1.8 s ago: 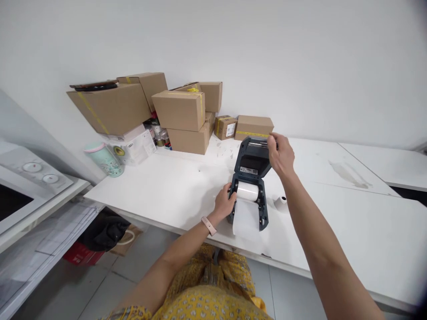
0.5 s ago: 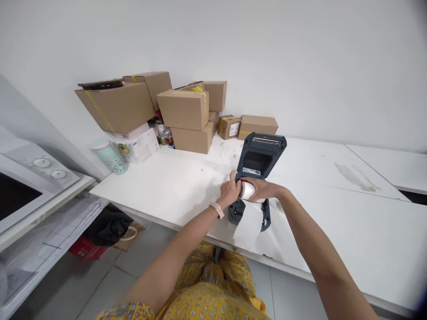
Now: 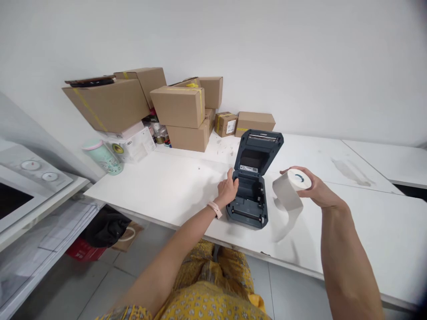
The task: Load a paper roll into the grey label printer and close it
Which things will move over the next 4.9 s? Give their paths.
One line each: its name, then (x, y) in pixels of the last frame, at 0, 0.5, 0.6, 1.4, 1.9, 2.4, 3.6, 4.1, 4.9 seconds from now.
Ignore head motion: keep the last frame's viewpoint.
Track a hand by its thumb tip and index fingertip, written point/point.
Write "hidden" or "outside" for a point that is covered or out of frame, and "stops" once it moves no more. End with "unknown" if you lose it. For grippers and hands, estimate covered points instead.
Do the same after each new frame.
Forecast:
large white paper roll: (294, 183) (278, 182) (278, 182) (273, 184) stops
small white paper roll: (282, 202) (282, 202) (282, 202) (282, 202) (272, 206) (253, 200) (246, 196) (251, 202) (249, 199)
left hand: (236, 179)/(231, 169) (236, 179)/(232, 170) (236, 179)/(232, 170) (236, 179)/(233, 170) (236, 179)/(233, 171) (236, 180)/(234, 171) (240, 199)/(241, 197) (244, 206)/(242, 207) (248, 216)/(252, 214)
right hand: (292, 191)/(288, 170) (278, 188)/(274, 172) (278, 187)/(275, 171) (287, 198)/(280, 191) (272, 207)/(269, 200) (264, 198)/(254, 189) (250, 194)/(246, 196) (250, 197)/(242, 194) (248, 195)/(245, 192)

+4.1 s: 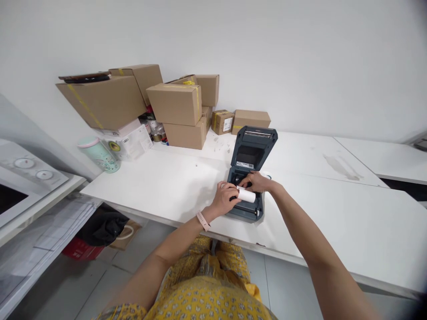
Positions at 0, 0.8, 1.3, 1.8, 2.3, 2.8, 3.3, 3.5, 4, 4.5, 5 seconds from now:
left hand: (240, 200)/(238, 201) (244, 209)/(248, 208) (245, 209)/(247, 207) (245, 209)/(246, 208) (244, 213)/(244, 213) (247, 223)/(250, 210) (243, 218)/(250, 210) (244, 218)/(250, 210) (244, 218)/(251, 210) (241, 216)/(249, 213) (244, 218)/(246, 220)
right hand: (246, 191)/(238, 189) (244, 190)/(241, 188) (246, 188)/(240, 182) (249, 186)/(238, 181) (248, 186)/(238, 181) (248, 186)/(238, 182) (247, 186)/(238, 182) (246, 186)/(238, 183) (245, 185)/(239, 183) (248, 184)/(242, 176) (280, 131)/(285, 123)

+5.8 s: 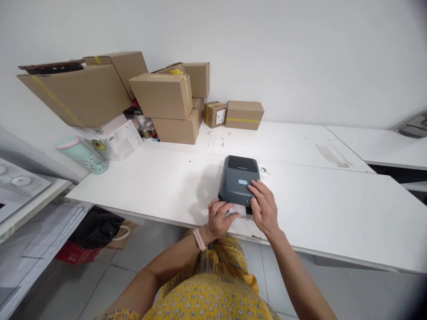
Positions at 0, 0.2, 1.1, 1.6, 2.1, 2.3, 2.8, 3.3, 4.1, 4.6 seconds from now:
grey label printer: (240, 182) (239, 184) (240, 183) (240, 185) (239, 185) (239, 184) (241, 183) (241, 177) (242, 166) (242, 166)
left hand: (235, 215)/(238, 216) (234, 215)/(237, 217) (234, 210)/(235, 196) (232, 209)/(234, 220) (239, 213)/(236, 222) (238, 212)/(236, 222) (237, 214)/(236, 223) (220, 182)/(221, 177) (233, 174)/(226, 164) (227, 172)/(224, 161)
right hand: (254, 200)/(249, 187) (251, 203)/(247, 190) (254, 205)/(247, 193) (262, 203)/(249, 193) (254, 201)/(244, 191) (246, 199)/(239, 190) (256, 202)/(261, 185) (262, 154)/(271, 133) (238, 179)/(238, 182) (236, 181)/(236, 183)

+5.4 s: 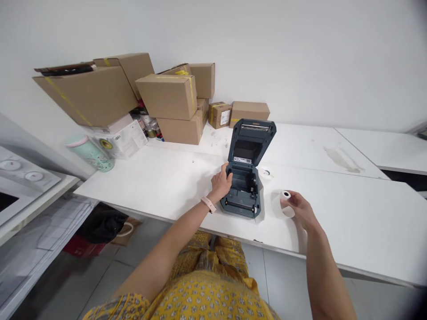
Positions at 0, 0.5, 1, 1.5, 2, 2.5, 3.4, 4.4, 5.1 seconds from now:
grey label printer: (245, 168) (245, 169) (244, 169) (244, 168) (244, 169) (244, 170) (242, 170) (244, 171) (241, 187)
large white paper roll: (266, 176) (264, 177) (278, 171) (237, 181) (235, 180) (240, 182) (240, 182) (240, 182) hidden
left hand: (230, 174)/(228, 165) (229, 174)/(228, 164) (230, 174)/(233, 170) (229, 174)/(233, 170) (230, 174)/(234, 170) (248, 205)/(247, 197) (228, 217)/(238, 208) (230, 221)/(236, 223) (233, 224)/(238, 215)
right hand: (282, 201)/(284, 193) (262, 183)/(271, 168) (267, 184)/(269, 167) (236, 190)/(232, 175) (232, 186)/(231, 172) (272, 130)/(280, 116) (247, 215)/(241, 206) (272, 122)/(262, 127) (257, 213)/(248, 199)

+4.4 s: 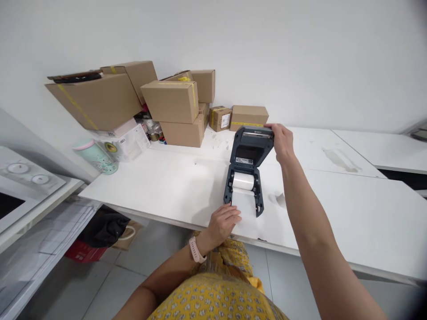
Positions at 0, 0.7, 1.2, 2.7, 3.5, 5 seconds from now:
grey label printer: (246, 171) (244, 186) (245, 186) (244, 185) (245, 187) (248, 185)
left hand: (236, 219)/(241, 221) (238, 221)/(242, 213) (240, 214)/(243, 200) (228, 210)/(228, 219) (229, 197)/(225, 186) (227, 196)/(225, 182)
right hand: (273, 124)/(263, 128) (262, 210)/(252, 197) (262, 211)/(252, 198) (252, 199)/(245, 192) (266, 204)/(266, 189) (267, 206)/(272, 188)

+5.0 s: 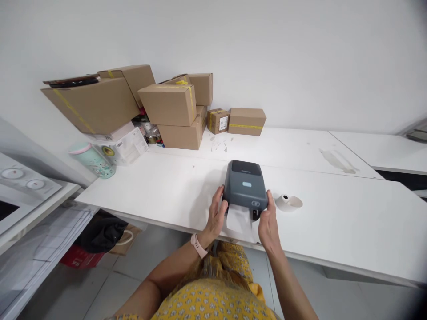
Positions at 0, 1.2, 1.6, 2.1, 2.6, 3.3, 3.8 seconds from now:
grey label printer: (246, 188) (245, 173) stops
large white paper roll: hidden (241, 184) (239, 183) (247, 181) (279, 189) (268, 183) (268, 183)
left hand: (224, 200)/(222, 185) (229, 187)/(228, 176) (228, 188)/(231, 180) stops
right hand: (265, 210)/(270, 191) (248, 164)/(247, 157) (239, 192)/(232, 173) (251, 192)/(238, 172) (278, 197)/(274, 179) (289, 183)/(284, 178) (284, 203)/(278, 200)

